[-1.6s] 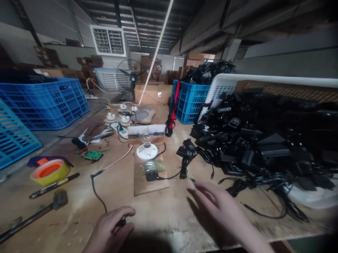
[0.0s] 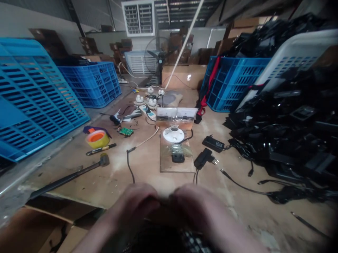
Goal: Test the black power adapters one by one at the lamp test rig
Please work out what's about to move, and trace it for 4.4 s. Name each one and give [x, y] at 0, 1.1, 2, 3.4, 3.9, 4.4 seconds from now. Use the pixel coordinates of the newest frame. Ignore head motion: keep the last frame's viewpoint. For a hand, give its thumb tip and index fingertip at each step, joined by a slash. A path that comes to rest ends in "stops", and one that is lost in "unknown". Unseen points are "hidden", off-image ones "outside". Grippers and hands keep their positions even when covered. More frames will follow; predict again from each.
black power adapter: [203, 158] [208, 165] [207, 171] [183, 164] stops
black test lead cable: [130, 169] [130, 169] [125, 152] [132, 163] [132, 163] [136, 160]
left hand: [159, 203]/[159, 206] [172, 185]/[173, 188] [146, 172]/[147, 174] [160, 192]/[161, 191] [161, 191]/[161, 191] [164, 183]/[171, 181]
right hand: [181, 202]/[169, 199] [189, 191]/[184, 187] [206, 166]/[209, 161] [188, 162]/[190, 152] stops

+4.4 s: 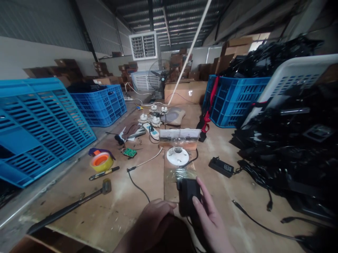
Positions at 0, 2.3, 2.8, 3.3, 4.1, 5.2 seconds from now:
black power adapter: hidden hidden [273, 185] [265, 185] hidden [223, 198]
black test lead cable: [138, 188] [134, 188] [142, 193] [148, 194] [131, 182] [117, 182]
left hand: [169, 218]/[177, 217] [163, 218]/[161, 209] [168, 222]/[169, 224] [176, 234]/[183, 223] [150, 201]/[152, 205] [139, 200]/[142, 202]
right hand: [196, 196]/[196, 179] [279, 206]/[273, 204] [206, 243]/[197, 237] [191, 245]/[181, 235] unknown

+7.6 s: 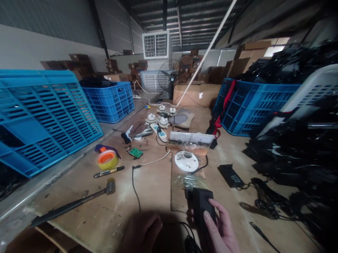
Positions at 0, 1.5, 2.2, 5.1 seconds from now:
black power adapter: hidden hidden [273, 219] [216, 193]
black test lead cable: [136, 193] [139, 191] [138, 194] [142, 183]
left hand: [159, 221]/[159, 228] [164, 228]/[166, 221] [162, 230]/[164, 227] [175, 205]/[174, 212]

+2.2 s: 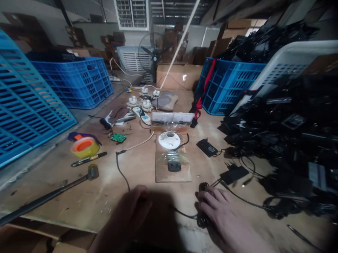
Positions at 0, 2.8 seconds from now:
black power adapter: [234, 174] [194, 163]
black test lead cable: [122, 174] [126, 165]
left hand: [148, 199]/[149, 197] [159, 178]/[158, 184]
right hand: [214, 224]/[195, 209] [194, 161]/[195, 156]

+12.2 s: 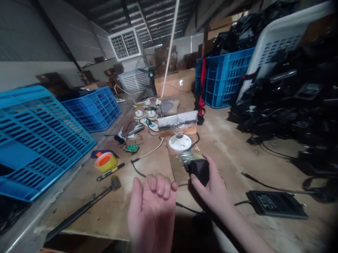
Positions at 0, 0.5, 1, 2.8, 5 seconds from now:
black power adapter with label: [276, 204] [276, 204] [276, 204] [274, 206] [238, 155]
black test lead cable: [139, 173] [139, 173] [139, 173] [146, 175] [126, 176]
left hand: [137, 180]/[149, 194] [154, 184]/[170, 197] [205, 219]/[213, 214] [183, 205]/[182, 211] [153, 189]/[152, 197]
right hand: [193, 175]/[201, 155] [193, 175]/[201, 155] [194, 174]/[201, 155] [257, 123]/[258, 130] unknown

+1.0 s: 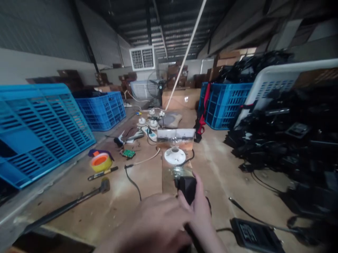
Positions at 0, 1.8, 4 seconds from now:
black power adapter with label: [257, 236] [258, 239] [229, 178]
black test lead cable: [135, 184] [138, 181] [119, 178]
left hand: [184, 232]/[192, 228] [168, 218]/[166, 224] [142, 196]/[140, 204]
right hand: [183, 188]/[194, 171] [250, 150]/[251, 157] unknown

